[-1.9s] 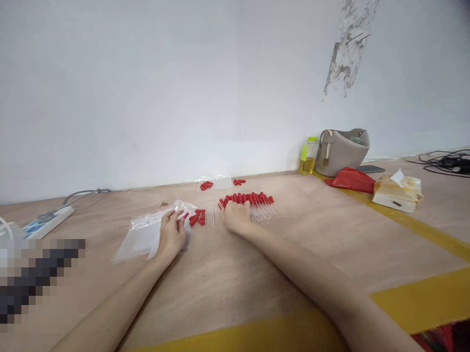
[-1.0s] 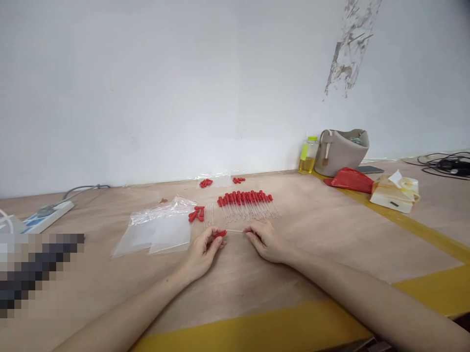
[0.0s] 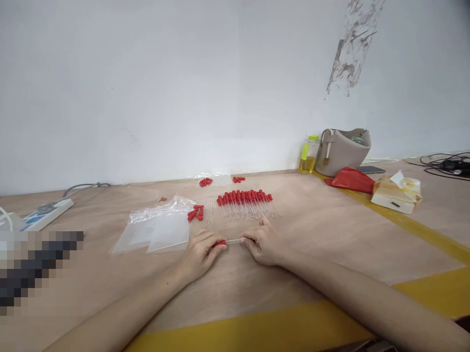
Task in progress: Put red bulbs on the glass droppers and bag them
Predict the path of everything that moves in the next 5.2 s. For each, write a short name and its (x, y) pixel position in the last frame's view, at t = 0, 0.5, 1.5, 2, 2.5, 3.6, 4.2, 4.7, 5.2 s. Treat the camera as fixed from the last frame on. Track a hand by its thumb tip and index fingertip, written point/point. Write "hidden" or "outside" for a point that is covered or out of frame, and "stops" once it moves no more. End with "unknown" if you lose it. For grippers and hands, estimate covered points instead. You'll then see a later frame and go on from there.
red rubber bulb: (220, 242) (218, 236) (256, 200) hidden hidden hidden hidden hidden hidden
glass dropper tube: (234, 241) (231, 238) (255, 208) hidden hidden hidden hidden hidden hidden
red rubber bulb: hidden hidden (194, 217) (191, 219) (192, 219) (219, 234) (221, 239) (219, 247) (220, 240)
glass dropper tube: hidden hidden hidden hidden (215, 212) (234, 233) (232, 240) stops
left hand: (225, 245)/(227, 244) (223, 239)/(226, 236) (195, 220)/(199, 217) (194, 221)/(198, 218) (192, 221)/(195, 219) (224, 239)/(225, 236) (223, 241)/(226, 245) (228, 248)/(229, 250) (223, 244)/(226, 236)
right hand: (243, 239)/(245, 247) (237, 239)/(240, 247) (254, 202)/(256, 206) (209, 211)/(212, 213) (217, 209)/(221, 211) (244, 237)/(240, 238) (242, 244)/(239, 246) stops

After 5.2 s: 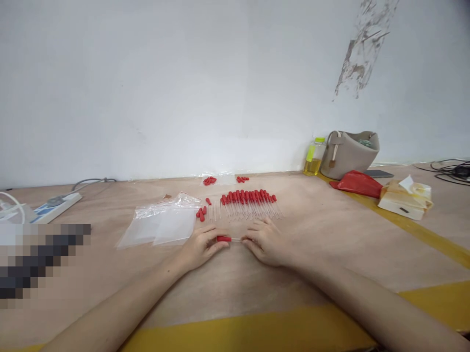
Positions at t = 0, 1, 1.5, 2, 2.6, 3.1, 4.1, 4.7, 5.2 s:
red rubber bulb: (224, 239) (266, 198) hidden hidden hidden hidden hidden hidden hidden
glass dropper tube: (237, 240) (267, 209) hidden hidden hidden hidden hidden hidden hidden
red rubber bulb: (209, 201) (209, 201) (209, 200) (205, 195) (219, 230) (220, 235) (220, 234) (228, 196) hidden
glass dropper tube: hidden hidden hidden hidden (234, 225) (232, 235) (232, 236) (232, 209) hidden
left hand: (227, 243)/(230, 235) (214, 226)/(213, 229) (206, 200)/(211, 201) (206, 199)/(207, 199) (223, 233)/(225, 235) (223, 237)/(226, 240) (225, 238)/(227, 236) (200, 222)/(202, 214) (200, 223)/(205, 212)
right hand: (247, 241)/(244, 246) (260, 200)/(262, 204) (219, 206)/(219, 207) unknown

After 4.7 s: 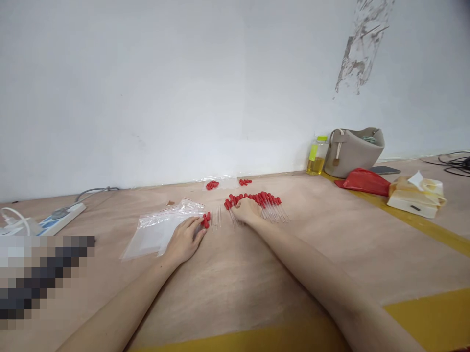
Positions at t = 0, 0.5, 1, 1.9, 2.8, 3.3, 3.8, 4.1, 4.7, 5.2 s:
red rubber bulb: hidden (207, 224) (204, 227) (227, 243) (233, 257) (227, 257) (233, 229) (223, 207) stops
glass dropper tube: hidden hidden hidden (245, 237) (244, 252) (242, 254) (246, 239) (230, 219) hidden hidden
left hand: (204, 229)/(206, 220) (205, 230)/(209, 218) (207, 230)/(209, 227) (231, 246)/(233, 247) (236, 258)/(240, 263) (235, 257)/(237, 261) (219, 234)/(223, 225) (207, 227)/(209, 219) (209, 226)/(212, 221) (200, 221)/(200, 211)
right hand: (235, 207)/(237, 210) (223, 215)/(226, 214) unknown

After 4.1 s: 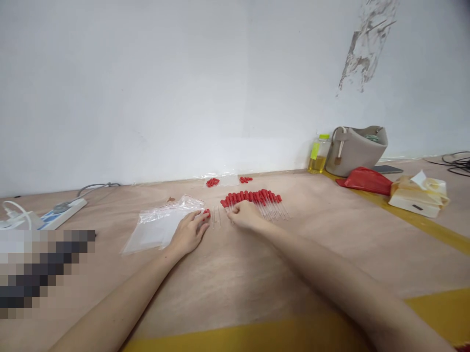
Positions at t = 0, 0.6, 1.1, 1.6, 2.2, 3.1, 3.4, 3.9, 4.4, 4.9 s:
red rubber bulb: (206, 212) (206, 213) (199, 211) (230, 235) (229, 238) (228, 244) (230, 241) (230, 237) (241, 212) (227, 202)
glass dropper tube: hidden hidden (226, 213) (248, 224) (241, 239) (242, 243) (241, 241) (242, 237) (253, 223) (231, 213)
left hand: (207, 223)/(209, 215) (209, 222)/(212, 217) (200, 216)/(200, 207) (231, 238)/(235, 236) (231, 242)/(234, 241) (236, 247)/(237, 250) (235, 243)/(237, 243) (231, 241)/(235, 236) (210, 222)/(212, 215) (210, 222)/(213, 215)
right hand: (231, 215)/(234, 222) (220, 211)/(224, 214) (226, 209)/(228, 209) (258, 229)/(253, 230) (250, 243)/(247, 247) (248, 242)/(250, 251) (245, 239)/(249, 249) (251, 239)/(242, 239) (257, 227)/(254, 228) (228, 208)/(231, 212)

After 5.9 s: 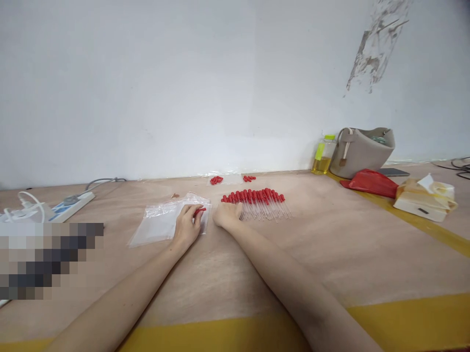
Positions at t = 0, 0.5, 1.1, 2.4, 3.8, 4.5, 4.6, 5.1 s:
red rubber bulb: (200, 210) (228, 222) (232, 227) (234, 241) (281, 199) (278, 196) (283, 196) (283, 196)
glass dropper tube: (217, 212) (257, 218) (245, 228) (247, 240) (281, 211) hidden hidden hidden
clear zip bag: hidden hidden hidden hidden (234, 217) (254, 249) stops
left hand: (202, 211)/(204, 209) (224, 222)/(228, 225) (232, 229)/(236, 229) (240, 243)/(240, 245) (220, 229)/(229, 216) (237, 267)/(248, 248) (238, 266)/(248, 246) (237, 263)/(249, 246)
right hand: (217, 212)/(219, 215) (262, 221)/(255, 217) (254, 236)/(248, 233) (255, 238)/(254, 244) (283, 201)/(277, 197) (270, 208)/(269, 205) (274, 213)/(273, 209) (272, 239)/(274, 239)

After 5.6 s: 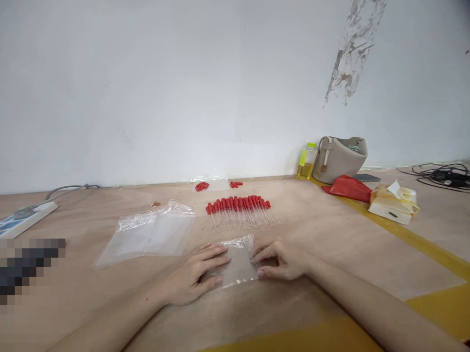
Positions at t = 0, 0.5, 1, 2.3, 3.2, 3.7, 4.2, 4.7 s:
red rubber bulb: (267, 204) (267, 204) (257, 200) (268, 230) (244, 241) stops
glass dropper tube: hidden hidden (260, 212) (250, 238) (227, 246) stops
clear zip bag: (235, 261) (242, 255) (243, 255) (237, 245) (235, 241) stops
glass dropper with red bulb: hidden hidden hidden (265, 206) (265, 206) (259, 205) (275, 218) (246, 241)
left hand: (219, 281)/(232, 258) (219, 271)/(231, 254) (218, 272)/(230, 254) (216, 272)/(225, 247) (218, 270)/(227, 251) (209, 262)/(219, 247) (215, 259)/(222, 243) (214, 260)/(220, 238)
right hand: (260, 275)/(250, 271) (272, 251)/(269, 257) (252, 205)/(255, 209) (276, 237)/(276, 237) (262, 207)/(262, 206) (253, 192)/(255, 195) (284, 204)/(284, 209) (258, 239)/(258, 239)

